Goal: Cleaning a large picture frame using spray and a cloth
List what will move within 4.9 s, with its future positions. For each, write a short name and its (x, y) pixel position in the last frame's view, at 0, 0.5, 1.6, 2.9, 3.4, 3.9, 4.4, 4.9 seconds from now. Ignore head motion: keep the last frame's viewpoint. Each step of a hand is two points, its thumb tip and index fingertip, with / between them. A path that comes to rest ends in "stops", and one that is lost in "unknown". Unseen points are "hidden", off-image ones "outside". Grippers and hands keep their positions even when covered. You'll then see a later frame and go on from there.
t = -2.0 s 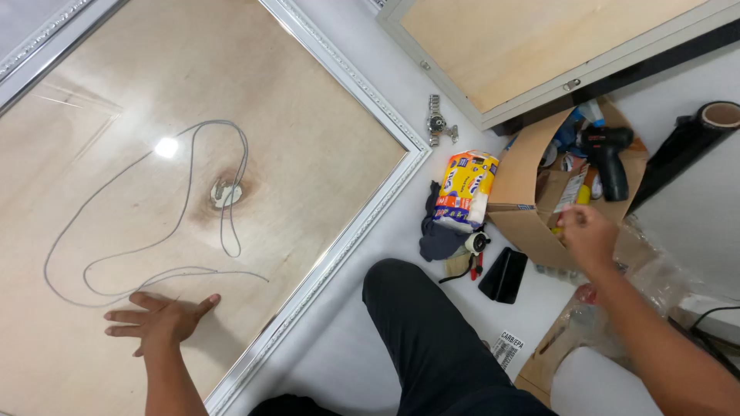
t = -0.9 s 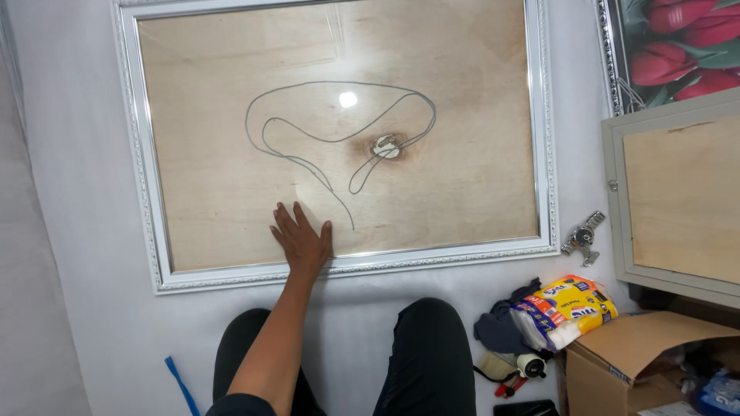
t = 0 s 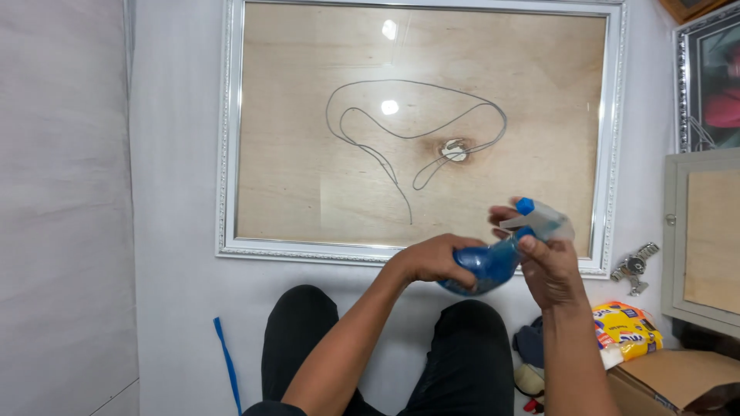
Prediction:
blue spray bottle: (503, 257) (388, 232) (532, 220) (661, 278) (713, 319) (677, 319) stops
dark navy cloth: (530, 343) (530, 343) (530, 343) (530, 343) (530, 343) (548, 331) (547, 299) (469, 209)
left hand: (476, 287)/(490, 254) (344, 240)/(309, 215) (367, 250)/(317, 226) (375, 247)/(318, 224) (371, 247)/(319, 229) (377, 245)/(319, 224) (372, 237)/(326, 212) (425, 187)/(432, 191)
right hand: (518, 237)/(518, 207) (345, 199)/(359, 206) (528, 167)/(532, 178) (699, 269)/(707, 263) outside (574, 322)/(594, 323) (580, 298)/(579, 289) (496, 182)/(506, 189)

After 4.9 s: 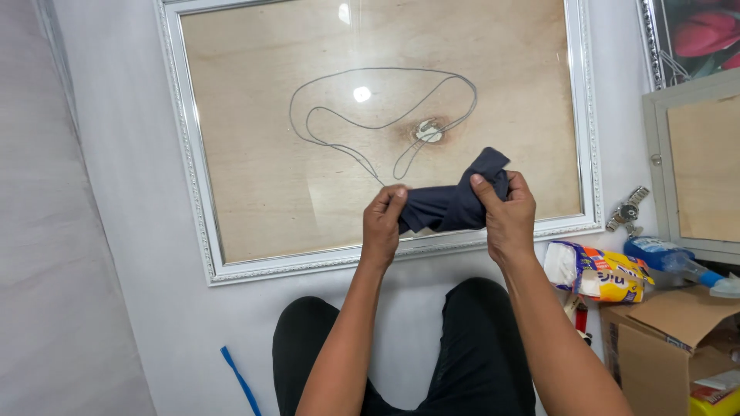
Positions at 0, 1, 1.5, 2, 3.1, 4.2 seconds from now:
dark navy cloth: (454, 202) (436, 206) (438, 156) (329, 108) (278, 217) (269, 147)
left hand: (405, 190)/(413, 192) (378, 190)/(355, 178) (222, 151)/(168, 146) (211, 137)/(152, 133) (193, 126)/(154, 125) (189, 125)/(149, 123)
right hand: (475, 172)/(487, 176) (439, 190)/(446, 180) (407, 166)/(418, 142) (312, 114)/(293, 91) (255, 206)/(241, 206) (238, 157)/(227, 148)

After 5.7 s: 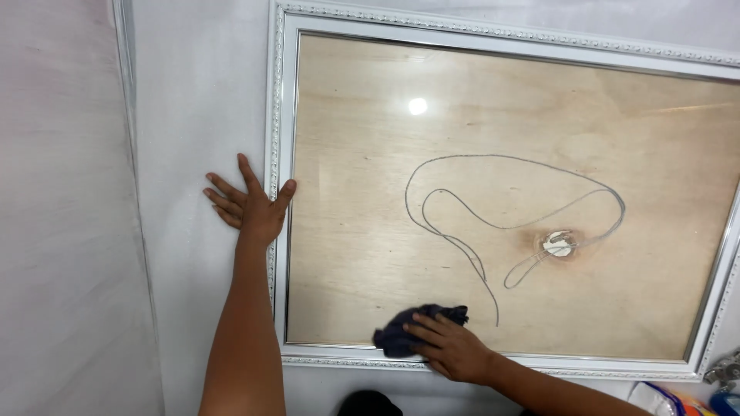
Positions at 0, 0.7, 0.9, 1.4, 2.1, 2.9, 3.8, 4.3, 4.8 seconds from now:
dark navy cloth: (416, 329) (447, 338) (448, 238) (453, 349) (459, 324) (511, 307) (621, 249) (680, 259) (719, 135)
left hand: (297, 181)/(238, 161) (377, 210)/(340, 182) (398, 276)/(354, 267) (418, 223)/(385, 191) (443, 322)/(402, 324) (541, 338)/(539, 292) (641, 252)/(651, 216) (693, 264)/(720, 228) outside
right hand: (427, 348)/(414, 335) (453, 361)/(442, 353) (455, 250)/(447, 240) (466, 366)/(451, 352) (471, 348)/(455, 329) (522, 349)/(510, 329) (672, 256)/(694, 238) outside outside

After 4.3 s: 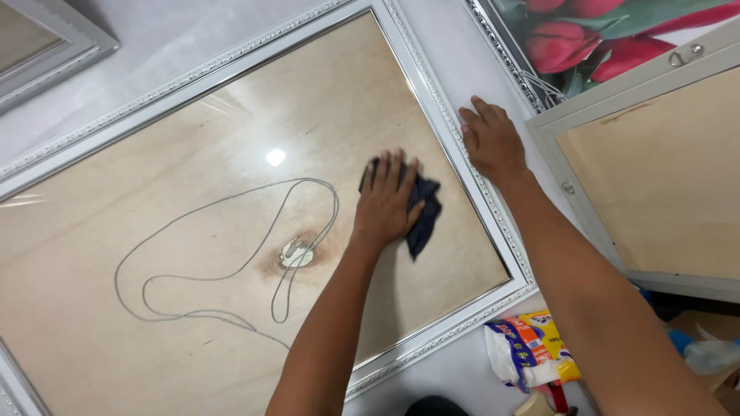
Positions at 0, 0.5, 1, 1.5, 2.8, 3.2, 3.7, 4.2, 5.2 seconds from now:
dark navy cloth: (405, 202) (373, 74) (380, 82) (386, 52) (457, 227) (380, 65) (448, 196) (466, 245) (420, 232)
left hand: (423, 198)/(412, 157) (398, 61)/(355, 26) (401, 96)/(383, 67) (399, 56)/(376, 15) (448, 243)/(464, 199) (392, 91)/(369, 49) (431, 196)/(436, 156) (472, 260)/(462, 219) (417, 251)/(414, 216)
right hand: (460, 127)/(458, 108) (470, 113)/(468, 93) (467, 109)/(464, 88) (483, 110)/(480, 83) (481, 111)/(477, 84) (480, 115)/(479, 84) (479, 122)/(480, 93) (487, 126)/(494, 108) (487, 147)/(488, 120)

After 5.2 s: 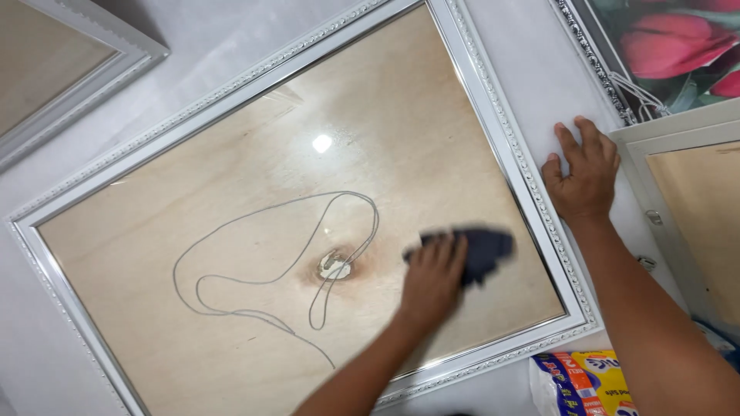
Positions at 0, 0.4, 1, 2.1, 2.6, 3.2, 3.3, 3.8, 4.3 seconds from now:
dark navy cloth: (466, 254) (393, 136) (435, 341) (299, 111) (387, 368) (348, 276) (371, 354) (376, 356) (283, 206)
left hand: (461, 273)/(459, 237) (390, 144)/(374, 114) (427, 344)/(437, 314) (285, 130)/(272, 106) (384, 368)/(389, 348) (344, 302)/(341, 290) (367, 369)/(366, 350) (351, 380)/(343, 350) (208, 358)/(182, 338)
right hand: (553, 158)/(557, 127) (551, 159)/(553, 129) (551, 160)/(552, 131) (555, 165)/(553, 136) (554, 164)/(552, 135) (567, 163)/(564, 135) (567, 163)/(562, 136) (367, 374)/(346, 345) (272, 229)/(245, 209)

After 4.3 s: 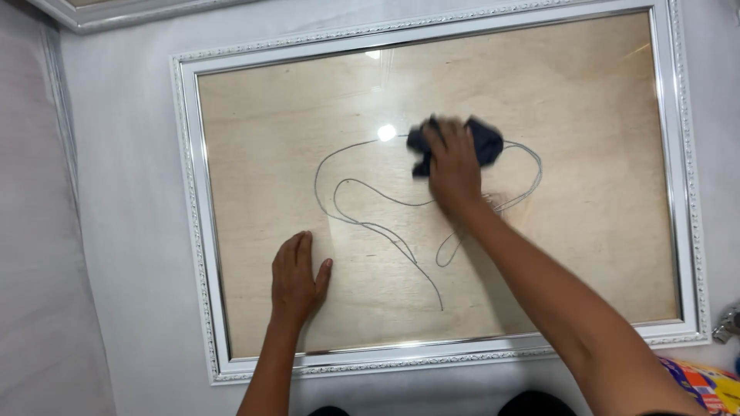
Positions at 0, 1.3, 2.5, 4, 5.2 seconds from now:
dark navy cloth: (456, 143) (315, 166) (276, 332) (443, 290) (502, 314)
left hand: (330, 262)/(310, 236) (239, 236)/(193, 214) (213, 241)/(200, 222) (231, 246)/(201, 221) (399, 362)/(340, 363)
right hand: (430, 163)/(421, 136) (315, 181)/(288, 166) (274, 340)/(274, 332) (453, 309)/(442, 293) (479, 317)/(485, 309)

